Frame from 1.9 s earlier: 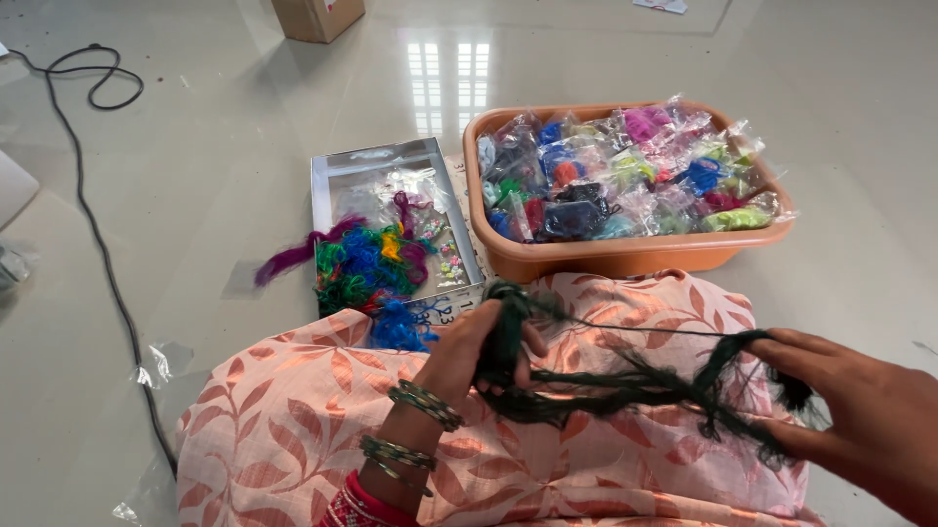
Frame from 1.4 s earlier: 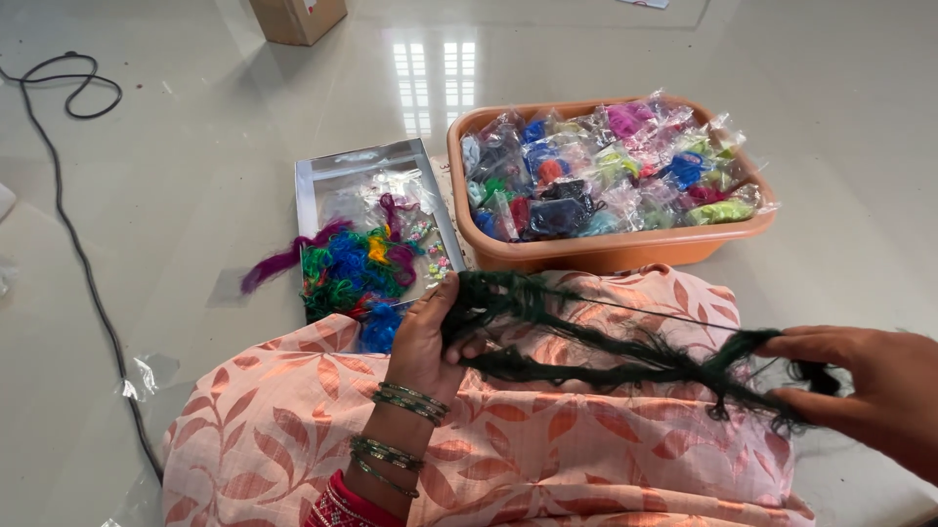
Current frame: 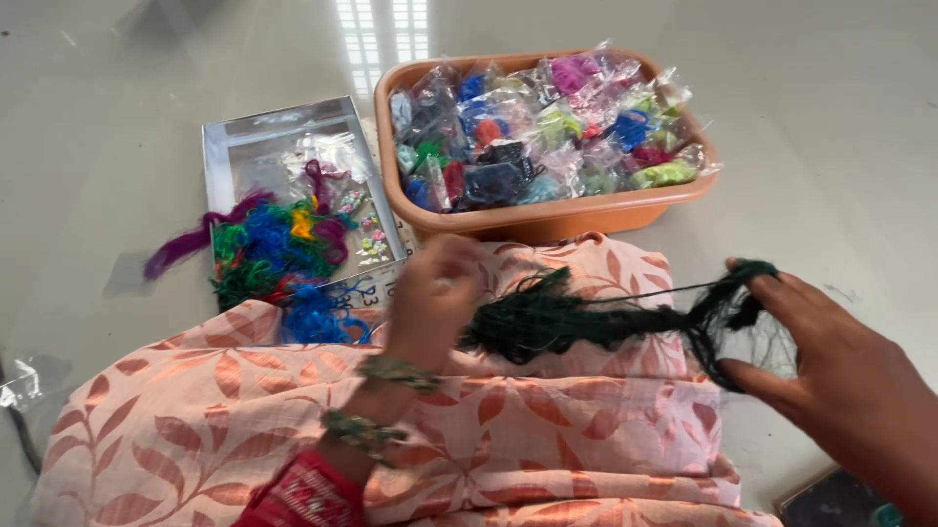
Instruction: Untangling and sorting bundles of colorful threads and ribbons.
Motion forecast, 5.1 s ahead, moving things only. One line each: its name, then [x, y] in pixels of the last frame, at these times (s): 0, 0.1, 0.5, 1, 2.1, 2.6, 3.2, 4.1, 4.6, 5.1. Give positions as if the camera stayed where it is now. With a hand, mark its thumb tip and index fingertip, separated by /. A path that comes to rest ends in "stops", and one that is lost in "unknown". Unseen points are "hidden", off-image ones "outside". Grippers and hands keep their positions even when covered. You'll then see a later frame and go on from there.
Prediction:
dark green thread bundle: [601, 319] [627, 325] [650, 343] [583, 332] [635, 336] [609, 354] [606, 344] [622, 357] [591, 367] [574, 365]
left hand: [470, 280]/[473, 255] [542, 291]/[543, 260] [559, 298]/[555, 291] [536, 304]/[536, 308] [576, 307]/[574, 308] [586, 310]/[591, 313] [578, 299]/[574, 303] [582, 312]/[579, 309] [570, 309]/[565, 313] [555, 297]/[563, 296]
right hand: [733, 366]/[760, 287] [735, 376]/[765, 289] [761, 379]/[752, 336] [615, 308]/[603, 293] [642, 313]/[639, 294] [636, 312]/[630, 294] [615, 316]/[602, 306] [620, 326]/[606, 339] [634, 345]/[624, 348] [603, 335]/[585, 319]

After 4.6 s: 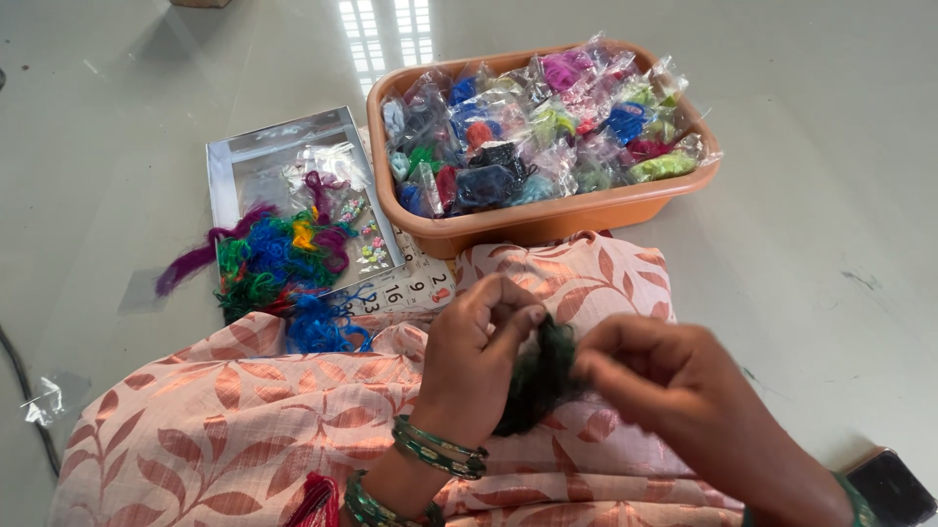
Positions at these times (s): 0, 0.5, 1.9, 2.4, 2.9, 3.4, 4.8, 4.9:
dark green thread bundle: [539, 375] [525, 369] [470, 332] [408, 280] [436, 301] stops
bright blue thread bundle: [322, 326] [322, 326] [322, 326] [322, 326] [311, 308] [284, 292] [260, 278] [250, 289]
left hand: [542, 312]/[538, 316] [522, 302]/[531, 300] [304, 307]/[309, 304] [186, 277]/[189, 270] [207, 275]/[204, 266] [286, 273]/[307, 280] [192, 278]/[225, 276] [176, 279]/[209, 272]
right hand: [606, 346]/[598, 349] [574, 337]/[557, 321] [445, 253]/[421, 219] [433, 297]/[428, 294] [324, 322]/[319, 299] [298, 249]/[290, 281] [371, 156]/[360, 155] [386, 185]/[372, 190]

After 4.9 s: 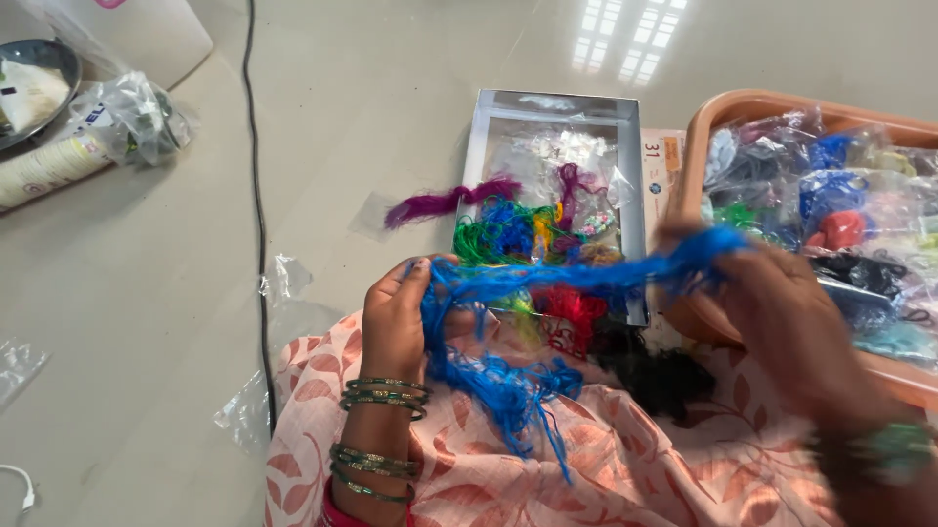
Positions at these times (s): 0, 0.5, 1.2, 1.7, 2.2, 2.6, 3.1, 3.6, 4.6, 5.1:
bright blue thread bundle: [506, 322] [517, 377] [334, 493] outside outside outside outside outside outside outside
left hand: [425, 260]/[454, 264] [430, 258]/[453, 259] [134, 501]/[187, 449] outside outside outside outside outside outside outside
right hand: [716, 270]/[677, 256] [612, 359]/[598, 322] [601, 447]/[588, 436] outside/[553, 502] [813, 452]/[789, 418] [927, 390]/outside [625, 525]/[604, 485] outside/[752, 484] outside outside

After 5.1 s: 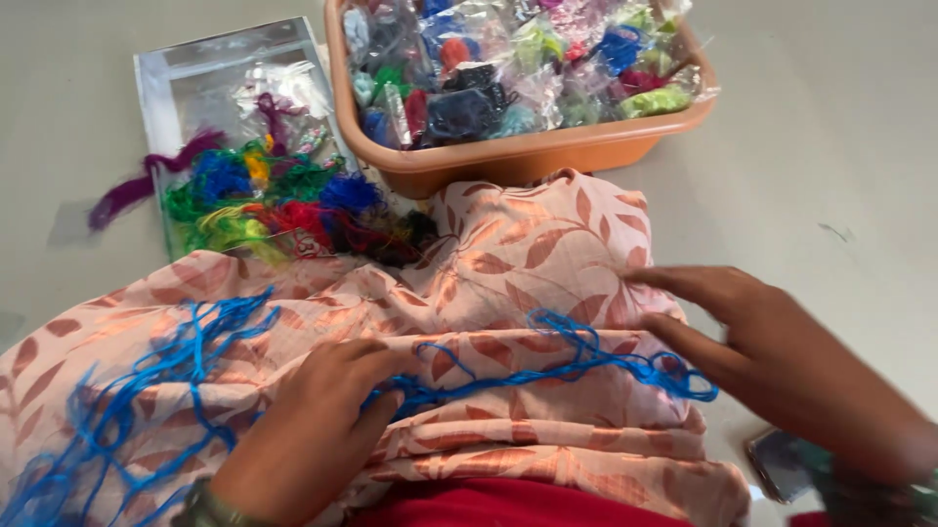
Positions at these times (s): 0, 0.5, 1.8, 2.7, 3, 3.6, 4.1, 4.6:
bright blue thread bundle: [396, 392] [358, 392] [342, 386] [342, 392] [431, 388] [395, 379] [376, 379] [430, 379]
left hand: [396, 401]/[410, 361] [433, 289]/[433, 276] [182, 93]/[207, 99] [453, 187]/[462, 175] [589, 259]/[589, 250] [495, 239]/[508, 244] [265, 231]/[276, 228] [541, 319]/[545, 213]
right hand: [656, 320]/[642, 277] [607, 329]/[600, 259] [354, 285]/[359, 264] [722, 233]/[682, 214] [765, 215]/[709, 200] [851, 185]/[783, 165] [901, 157]/[850, 132] [847, 160]/[826, 71]

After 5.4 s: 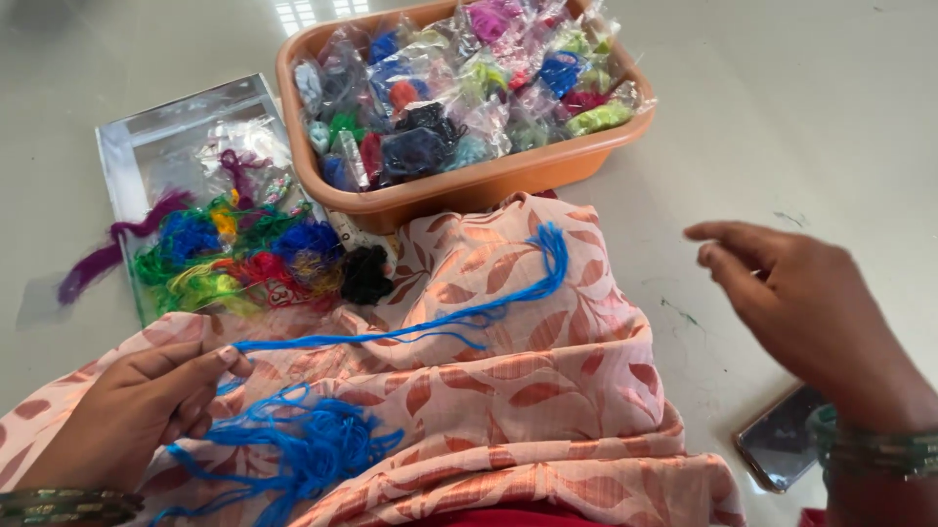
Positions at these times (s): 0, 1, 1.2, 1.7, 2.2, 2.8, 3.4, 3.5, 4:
bright blue thread bundle: [315, 436] [319, 438] [325, 436] [324, 445] [314, 475] [304, 478] [324, 448] [325, 448] [316, 466]
left hand: [217, 353]/[234, 368] [264, 347]/[278, 368] [270, 344]/[282, 363] [270, 347]/[289, 360] [306, 358]/[322, 359] [313, 366]/[335, 364] [319, 361]/[321, 370] [318, 361]/[320, 370] [313, 363]/[326, 362]
right hand: [709, 254]/[693, 234] [709, 292]/[699, 266] [625, 347]/[618, 299] [718, 231]/[685, 215] outside [719, 3]/[677, 33] [533, 361]/[529, 312] [527, 381]/[531, 331] [568, 239]/[555, 257]

